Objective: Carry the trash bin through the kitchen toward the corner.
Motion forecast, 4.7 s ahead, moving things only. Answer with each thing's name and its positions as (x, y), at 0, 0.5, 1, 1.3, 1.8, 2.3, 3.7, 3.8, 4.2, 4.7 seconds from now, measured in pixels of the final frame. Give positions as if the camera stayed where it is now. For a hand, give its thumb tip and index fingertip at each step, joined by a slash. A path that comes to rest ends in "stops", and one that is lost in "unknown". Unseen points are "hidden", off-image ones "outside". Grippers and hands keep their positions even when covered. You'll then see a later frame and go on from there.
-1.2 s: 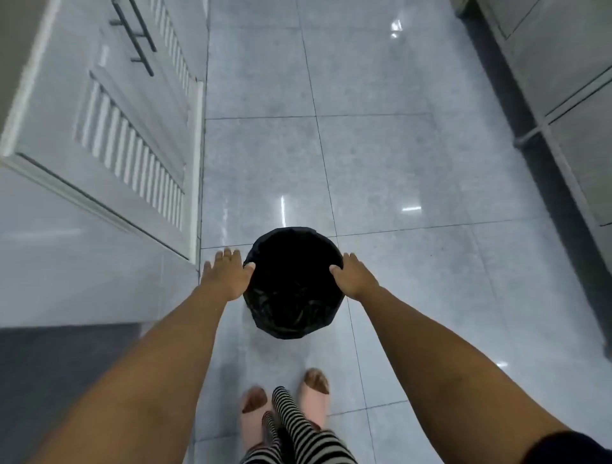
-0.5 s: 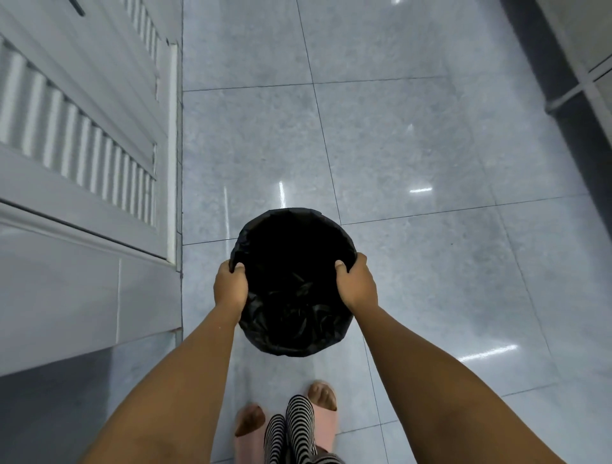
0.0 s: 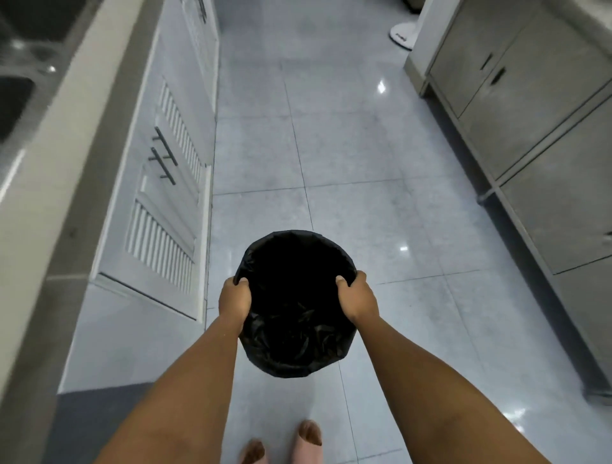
black trash bin with liner: (295, 302) (303, 254) (278, 152) (269, 95) (278, 21) outside outside outside outside outside
left hand: (242, 280)/(242, 281) (231, 217)/(232, 223) (223, 121)/(225, 138) (221, 60)/(223, 80) (236, 1)/(238, 22) outside outside outside outside outside
right hand: (342, 276)/(352, 276) (358, 207)/(370, 213) (326, 112)/(343, 126) (315, 58)/(332, 75) outside/(327, 11) outside outside outside outside outside

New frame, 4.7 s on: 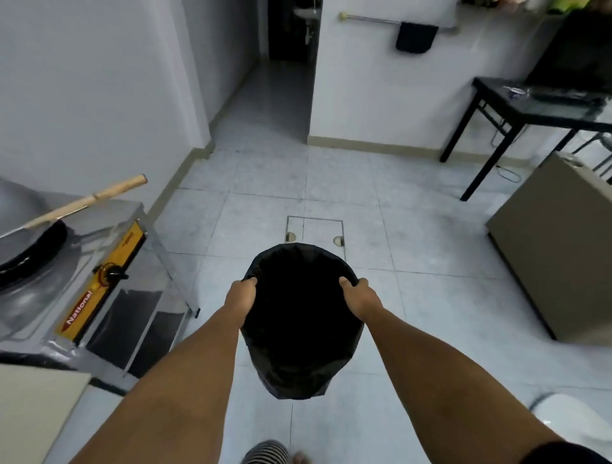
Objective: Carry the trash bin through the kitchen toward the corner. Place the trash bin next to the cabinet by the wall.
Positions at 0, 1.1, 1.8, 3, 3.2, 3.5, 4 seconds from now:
black trash bin with liner: (301, 318) (254, 173) (203, 177) (191, 245) (191, 243) (191, 243) (181, 242)
left hand: (255, 276)/(252, 283) (215, 162)/(216, 174) (172, 183)/(170, 195) (174, 258)/(169, 268) (178, 256)/(168, 267) (187, 254)/(175, 264) (177, 254)/(164, 264)
right hand: (343, 272)/(358, 280) (265, 142)/(275, 149) (197, 148)/(202, 153) (185, 226)/(187, 226) (189, 227)/(187, 220) (200, 234)/(196, 226) (192, 230)/(186, 224)

